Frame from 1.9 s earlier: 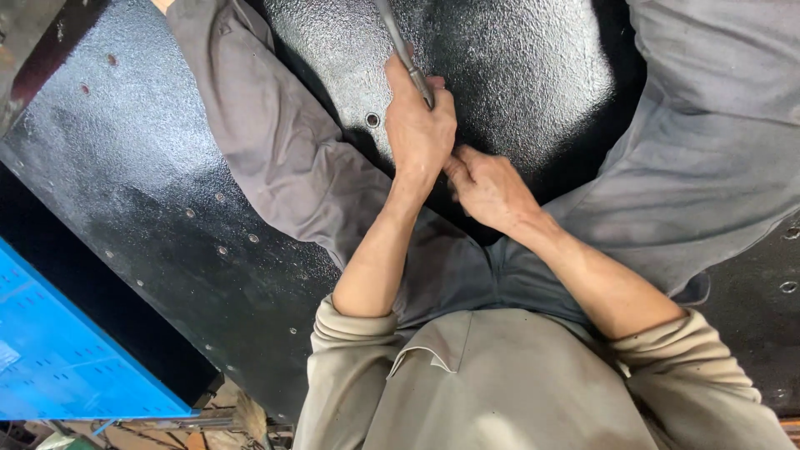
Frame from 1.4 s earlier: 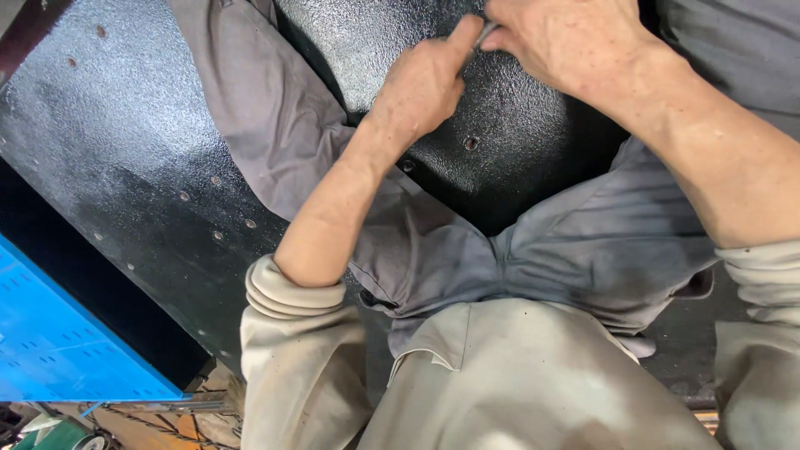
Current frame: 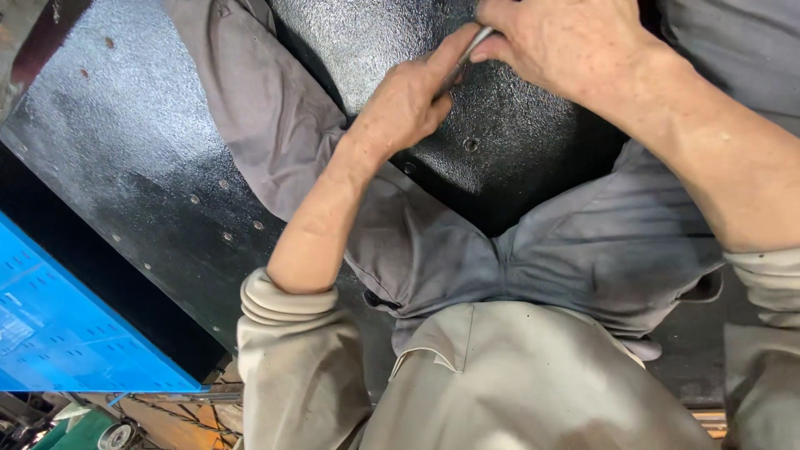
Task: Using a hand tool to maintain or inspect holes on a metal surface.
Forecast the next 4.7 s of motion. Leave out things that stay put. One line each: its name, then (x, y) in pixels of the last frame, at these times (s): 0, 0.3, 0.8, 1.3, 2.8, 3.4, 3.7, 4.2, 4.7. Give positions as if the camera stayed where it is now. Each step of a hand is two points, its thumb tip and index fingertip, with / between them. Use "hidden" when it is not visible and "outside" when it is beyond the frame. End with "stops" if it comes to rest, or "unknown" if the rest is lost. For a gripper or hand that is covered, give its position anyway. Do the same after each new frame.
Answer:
steel T-handle tap wrench: (455, 72) (443, 99) (425, 81) (454, 70) (441, 98) (437, 101) (415, 119) (431, 109) (440, 131)
left hand: (441, 92)/(461, 7) (448, 100)/(492, 77) (445, 72)/(402, 44) (451, 93)/(443, 46) (439, 183)/(453, 176) outside/(548, 8) (447, 219)/(441, 198) (328, 56)/(303, 52) (628, 80)/(584, 76)
right hand: (475, 58)/(496, 23) (482, 119)/(524, 114) (453, 163)/(469, 155) (483, 45)/(472, 14) (424, 77)/(408, 19) (428, 263)/(420, 245) (438, 137)/(422, 90) (480, 169)/(508, 139) (332, 147)/(331, 119)

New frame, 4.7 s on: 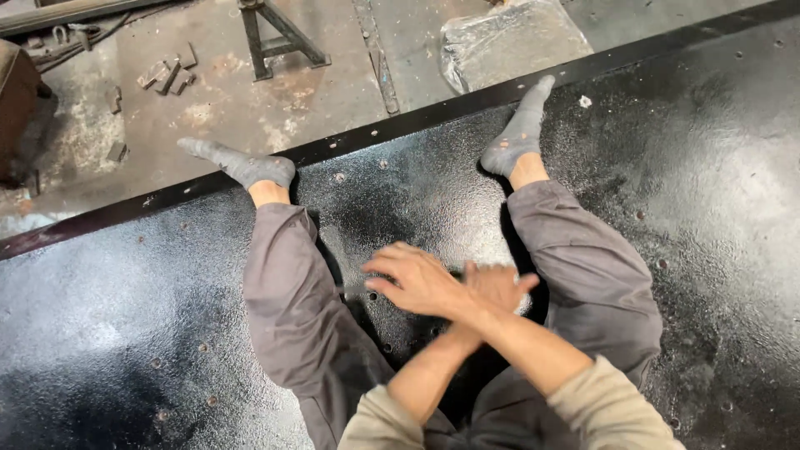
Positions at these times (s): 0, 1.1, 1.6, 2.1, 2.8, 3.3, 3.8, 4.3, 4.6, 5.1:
steel T-handle tap wrench: (431, 290) hidden (419, 290) (404, 284) (431, 280) (418, 280) (413, 279) (417, 286) (418, 283) (424, 289)
left hand: (530, 281)/(507, 279) (448, 210)/(421, 203) (450, 369)/(447, 362) (334, 287)/(320, 276) (528, 330)/(514, 324) (448, 356)/(446, 333) (365, 323)/(363, 306) (377, 231)/(404, 219) (374, 260)/(373, 239) (513, 410)/(506, 400)
right hand: (374, 277)/(373, 265) (428, 399)/(434, 365) (396, 262)/(406, 253) (443, 283)/(464, 285) (417, 422)/(413, 410) (404, 254)/(408, 234) unknown

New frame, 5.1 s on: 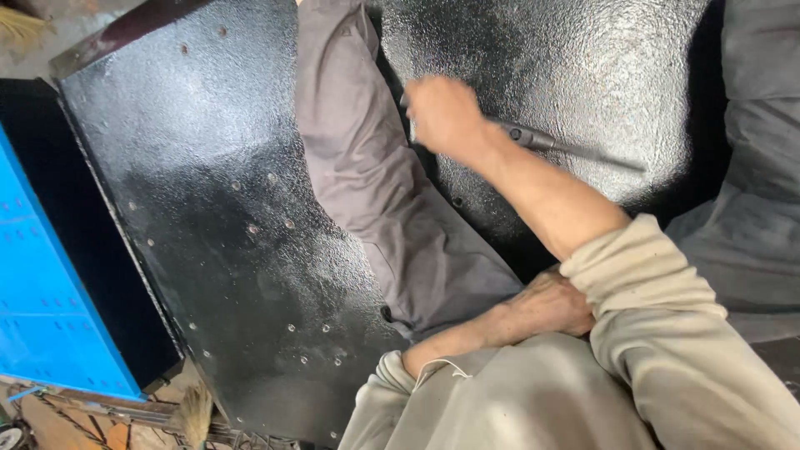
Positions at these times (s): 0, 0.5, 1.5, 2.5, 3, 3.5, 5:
steel T-handle tap wrench: (515, 134) (508, 120) (521, 126) (524, 126) (505, 121) (499, 125) (437, 128)
left hand: (592, 294)/(585, 278) (460, 158)/(442, 120) (406, 180)/(387, 157) (382, 181)/(384, 152) (377, 194)/(360, 154) (469, 199)/(455, 174) (427, 273)/(417, 251)
right hand: (420, 105)/(423, 100) (572, 140)/(598, 135) (428, 143)/(446, 131) (538, 234)/(566, 204) (438, 184)/(431, 146) (453, 174)/(461, 141) (448, 137)/(450, 128)

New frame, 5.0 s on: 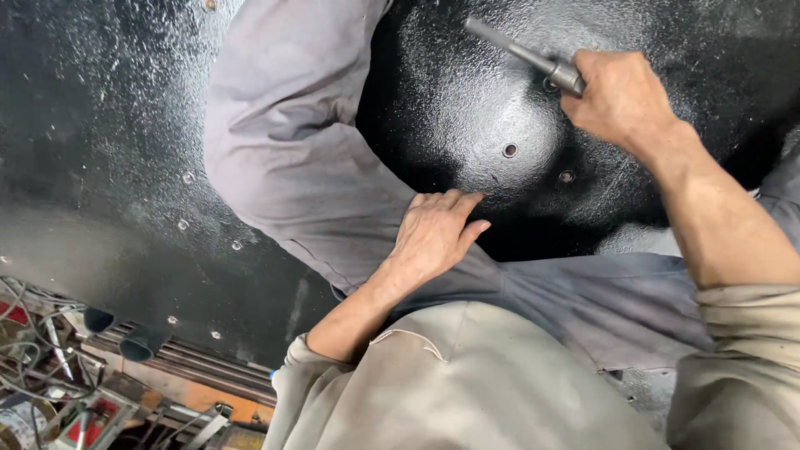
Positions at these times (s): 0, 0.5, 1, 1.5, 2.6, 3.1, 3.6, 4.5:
steel T-handle tap wrench: (570, 80) (569, 88) (589, 78) (570, 112) (588, 89) (571, 61) (581, 95) (575, 94)
left hand: (485, 224)/(478, 195) (493, 208)/(477, 200) (562, 184)/(566, 191) (504, 164)/(518, 171) (498, 155)/(498, 159) outside (502, 203)/(531, 178) (528, 215)/(553, 206)
right hand: (574, 98)/(581, 90) (569, 98)/(576, 88) (553, 66)/(579, 62) (585, 103)/(582, 94) (619, 52)/(634, 43) (509, 190)/(516, 157) (621, 55)/(632, 3) (566, 38)/outside

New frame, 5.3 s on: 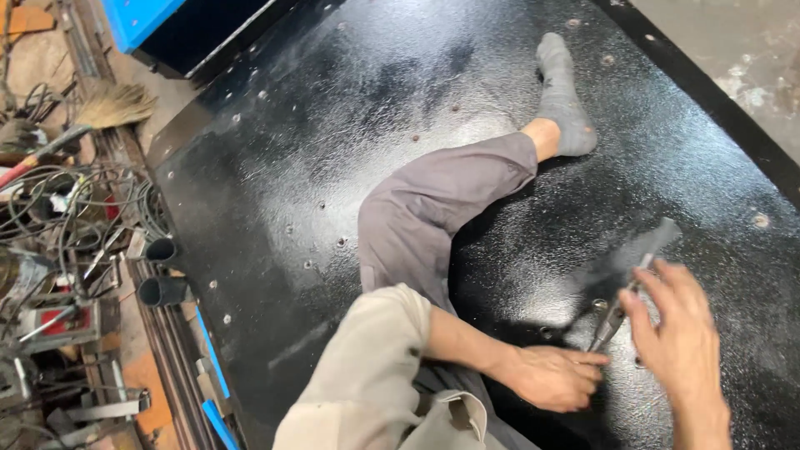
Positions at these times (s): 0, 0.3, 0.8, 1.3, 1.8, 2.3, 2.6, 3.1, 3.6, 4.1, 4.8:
steel T-handle tap wrench: (615, 315) (621, 311) (612, 317) (604, 309) (596, 308) (600, 307) (603, 307) (591, 298) (616, 311) (610, 315) (621, 316)
left hand: (573, 413)/(576, 399) (529, 291)/(530, 274) (684, 432)/(686, 407) (515, 276)/(529, 253) (717, 423)/(688, 380) (727, 339)/(704, 329) (567, 232)/(543, 237) (563, 291)/(557, 297) (561, 327)/(574, 297) (621, 310)/(635, 296) (574, 281)/(592, 259)
right hand: (630, 299)/(643, 283) (672, 342)/(691, 350) (604, 383)/(597, 379) (660, 328)/(680, 343) (534, 272)/(527, 264) (538, 306)/(525, 293) (666, 368)/(647, 382) (504, 279)/(512, 272) (648, 320)/(674, 321) (528, 384)/(548, 392) (649, 380)/(663, 383)

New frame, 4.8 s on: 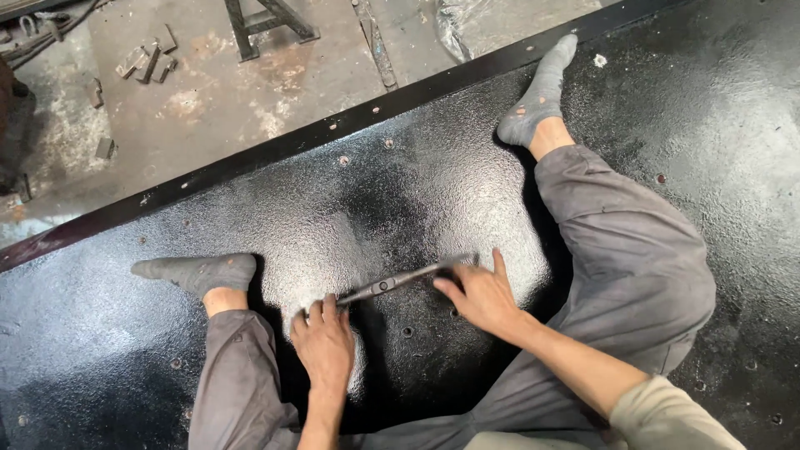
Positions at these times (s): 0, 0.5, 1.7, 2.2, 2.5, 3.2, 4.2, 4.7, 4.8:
steel T-handle tap wrench: (384, 285) (381, 294) (382, 287) (375, 277) (384, 300) (374, 298) (401, 338) (415, 342) (403, 341)
left hand: (349, 314)/(333, 294) (349, 300)/(351, 284) (433, 370)/(435, 352) (359, 276)/(356, 260) (381, 294)/(373, 278) (372, 281)/(380, 289) (402, 348)/(392, 334) (408, 357)/(413, 330) (397, 353)/(392, 317)
right hand: (433, 283)/(443, 266) (392, 391)/(403, 372) (374, 303)/(346, 287) (388, 299)/(383, 293) (428, 334)/(422, 329) (440, 334)/(436, 310) (444, 320)/(440, 312) (435, 346)/(429, 333) (433, 344)/(429, 332)

